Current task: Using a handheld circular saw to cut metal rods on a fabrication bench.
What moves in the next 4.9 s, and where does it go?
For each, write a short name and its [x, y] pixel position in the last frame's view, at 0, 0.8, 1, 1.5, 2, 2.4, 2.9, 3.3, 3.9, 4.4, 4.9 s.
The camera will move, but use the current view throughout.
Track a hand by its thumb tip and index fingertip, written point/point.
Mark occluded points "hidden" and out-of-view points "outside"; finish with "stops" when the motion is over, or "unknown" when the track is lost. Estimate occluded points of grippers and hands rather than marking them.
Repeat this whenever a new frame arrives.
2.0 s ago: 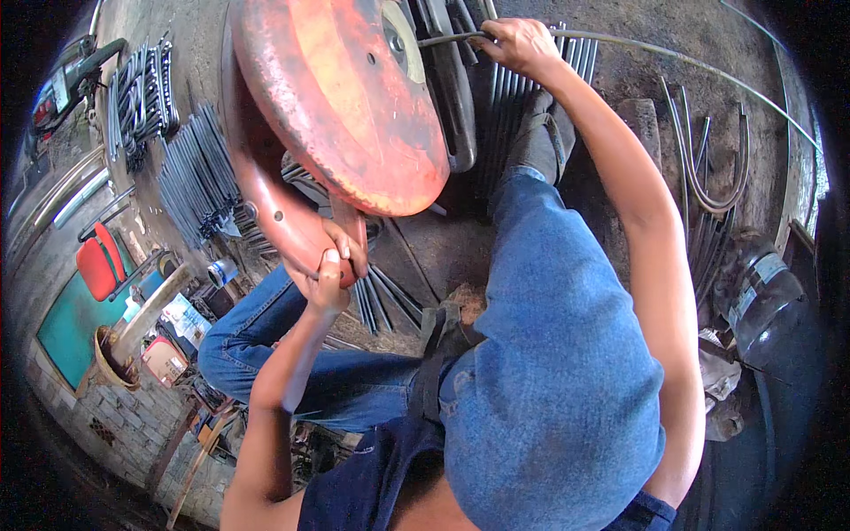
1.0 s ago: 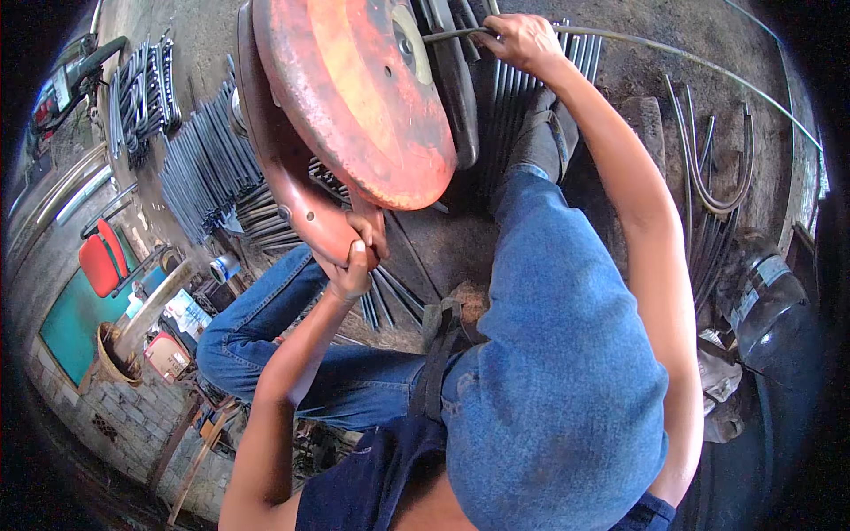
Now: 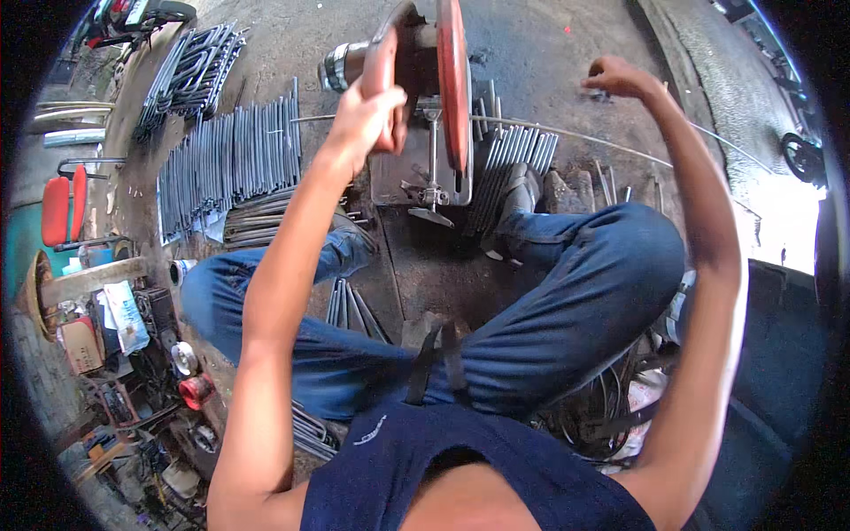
left hand: [403, 95]/[398, 95] [404, 32]/[401, 47] [404, 33]/[401, 51] [403, 32]/[405, 49] [403, 33]/[403, 49] [403, 41]/[401, 57] [405, 41]/[401, 58] [407, 39]/[405, 56] [423, 211]/[416, 202] [435, 220]/[425, 222] [434, 221]/[422, 218]
right hand: [584, 86]/[595, 84] [440, 215]/[437, 219] [438, 206]/[437, 209] [447, 209]/[435, 207] [451, 203]/[438, 213] [461, 209]/[441, 206] [426, 218]/[441, 213] [439, 212]/[434, 214] [471, 196]/[463, 208] [492, 186]/[489, 203] [479, 186]/[477, 199]

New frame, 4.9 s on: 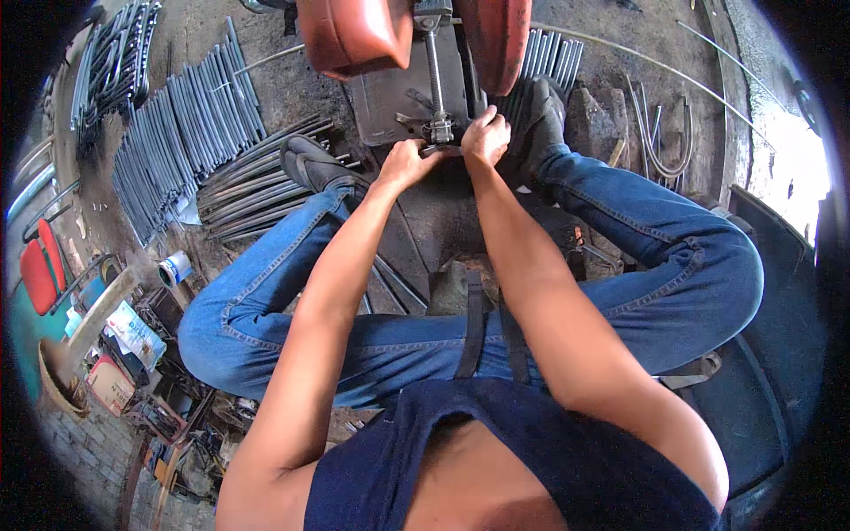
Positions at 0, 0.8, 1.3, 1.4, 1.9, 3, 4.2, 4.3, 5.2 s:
red chop saw: [418, 27] [418, 27] [418, 27] [418, 27] outside [437, 10] [456, 31] stops
metal vise screw handle: [444, 151] [444, 151] [447, 171] stops
left hand: [443, 155]/[426, 149] [448, 152]/[421, 153] [372, 132]/[350, 123] [316, 62]/[294, 69] outside outside [362, 85]/[364, 52] [361, 86]/[363, 55] [376, 104]/[377, 72]
right hand: [493, 105]/[490, 118] [490, 108]/[488, 118] [528, 52]/[536, 64] outside/[570, 7] unknown

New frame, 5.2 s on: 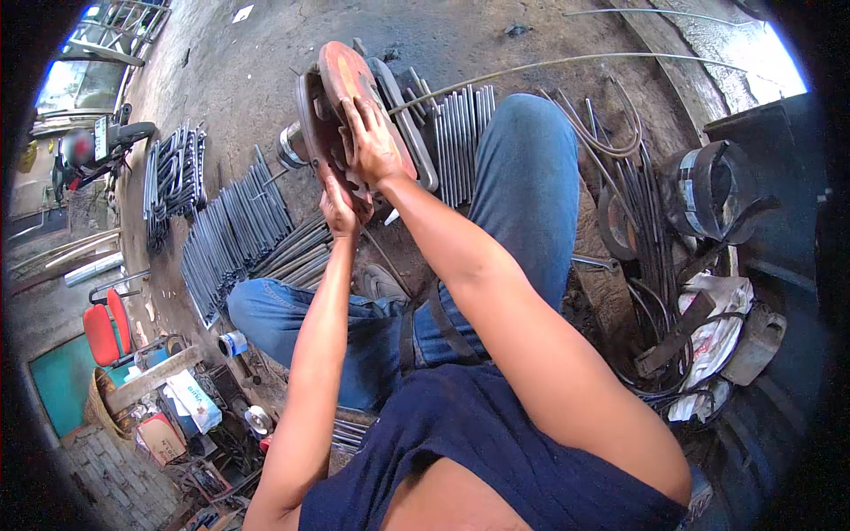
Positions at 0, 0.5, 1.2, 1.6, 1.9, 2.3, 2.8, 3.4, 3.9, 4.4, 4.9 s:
red chop saw: [345, 122] [345, 116] [335, 109] [336, 111] [337, 114] [337, 118] [335, 117] [337, 123] [339, 144] [342, 154] [347, 163]
left hand: [327, 179]/[331, 163] [330, 178]/[337, 164] [318, 157]/[324, 155] [334, 160]/[325, 162] [345, 172]/[330, 168] [350, 177]/[333, 172] [357, 181]/[338, 174] [362, 177]/[343, 172] stops
right hand: [344, 134]/[349, 99] [348, 134]/[351, 101] [330, 110]/[333, 85] [326, 106]/[334, 74] [331, 113]/[341, 80] [336, 116]/[344, 85] [343, 124]/[350, 93] [352, 123]/[371, 100] [353, 125]/[373, 102] [350, 123]/[366, 98] [351, 125]/[365, 101]

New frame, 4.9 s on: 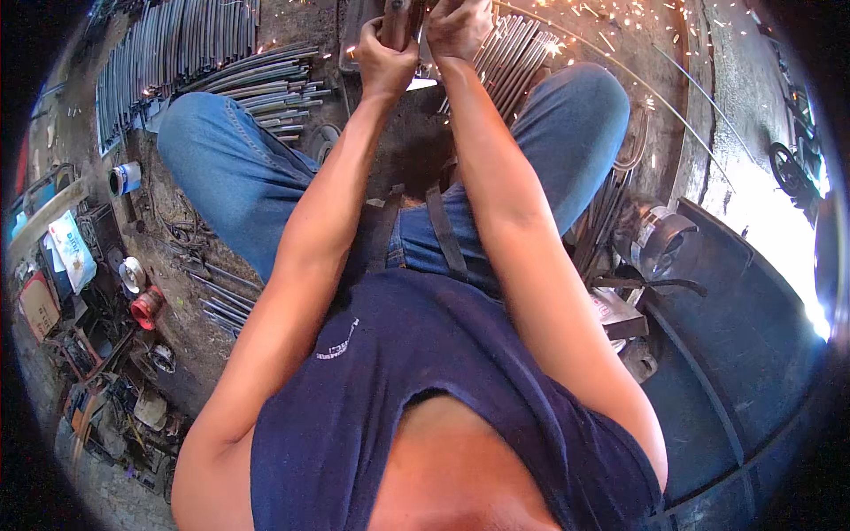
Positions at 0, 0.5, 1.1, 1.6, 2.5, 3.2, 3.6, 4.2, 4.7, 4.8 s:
red chop saw: [412, 13] [412, 12] [414, 12] [415, 8] outside outside outside outside stops
left hand: [414, 36]/[386, 20] [416, 37]/[388, 21] [412, 39]/[388, 23] [413, 41]/[389, 24] outside outside unknown
right hand: outside outside outside outside outside outside outside [415, 81]/[408, 84] [407, 90]/[421, 80] [398, 94]/[414, 79]

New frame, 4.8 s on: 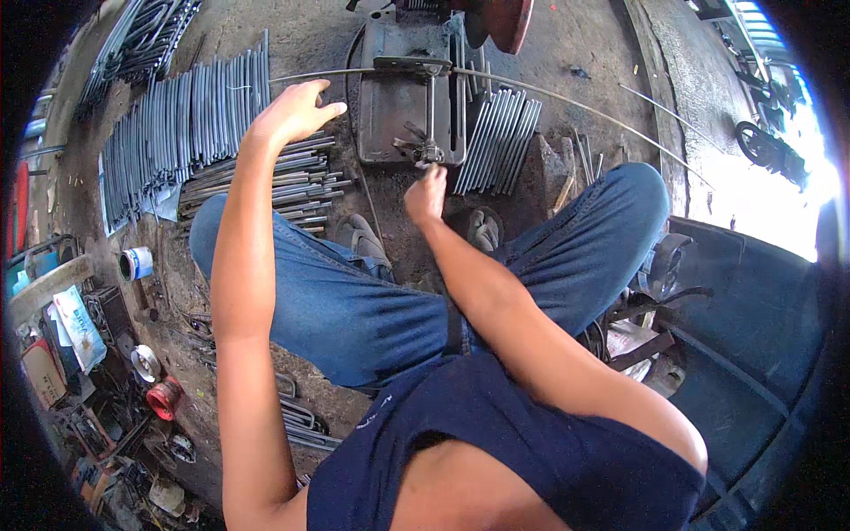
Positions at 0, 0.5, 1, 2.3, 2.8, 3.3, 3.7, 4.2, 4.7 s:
short metal rod piece: [359, 70] [359, 70] [352, 71] [353, 64] [359, 71] [345, 48] [354, 66] [359, 70] [365, 70]
left hand: [341, 106]/[320, 81] [337, 108]/[317, 82] [255, 118]/[229, 108] [224, 76]/[213, 75] [246, 62]/[234, 60] [169, 62]/[176, 53] [161, 74]/[176, 68] [199, 50]/[210, 49] [272, 42]/[273, 41]
right hand: [415, 180]/[429, 164] [439, 173]/[462, 165] [326, 78]/[324, 81] [334, 63]/[335, 71] [334, 73]/[339, 84] [336, 45]/[336, 53] [331, 66]/[332, 69] [354, 71]/[351, 77] [328, 92]/[331, 97]

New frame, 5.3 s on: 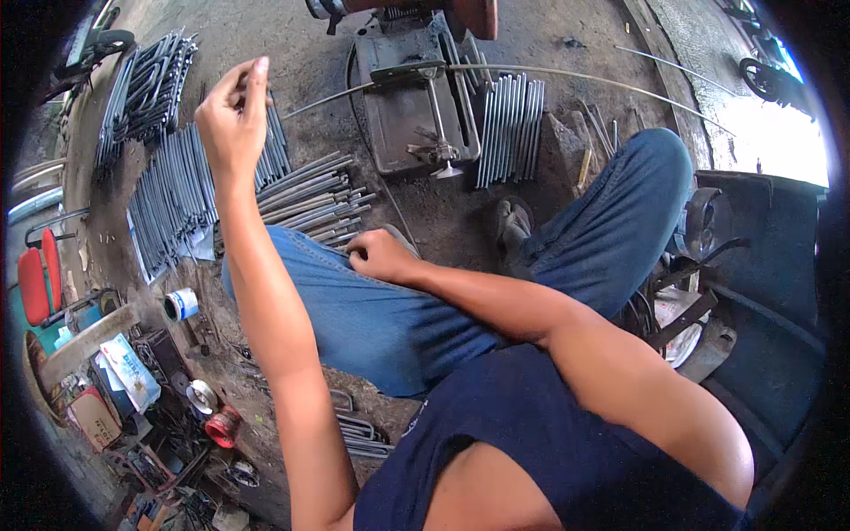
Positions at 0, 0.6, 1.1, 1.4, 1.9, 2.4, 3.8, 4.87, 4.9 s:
red chop saw: [432, 16] [432, 16] [432, 16] [432, 16] [432, 16] [432, 16] outside outside outside
short metal rod piece: [364, 86] [364, 86] [362, 77] [383, 110] [539, 93] [648, 44] hidden [524, 85] [523, 85]
left hand: [265, 66]/[264, 70] [243, 88]/[245, 91] [251, 83]/[253, 82] [216, 86]/[225, 86] [227, 69]/[240, 70] [289, 10]/[287, 11] outside outside outside
right hand: [362, 244]/[360, 233] [350, 128]/[350, 130] [349, 78]/[347, 83] [384, 104]/[378, 108] [547, 89]/[538, 93] [656, 43]/[651, 41] [527, 177]/[528, 173] [529, 114]/[526, 119] [529, 109]/[525, 116]

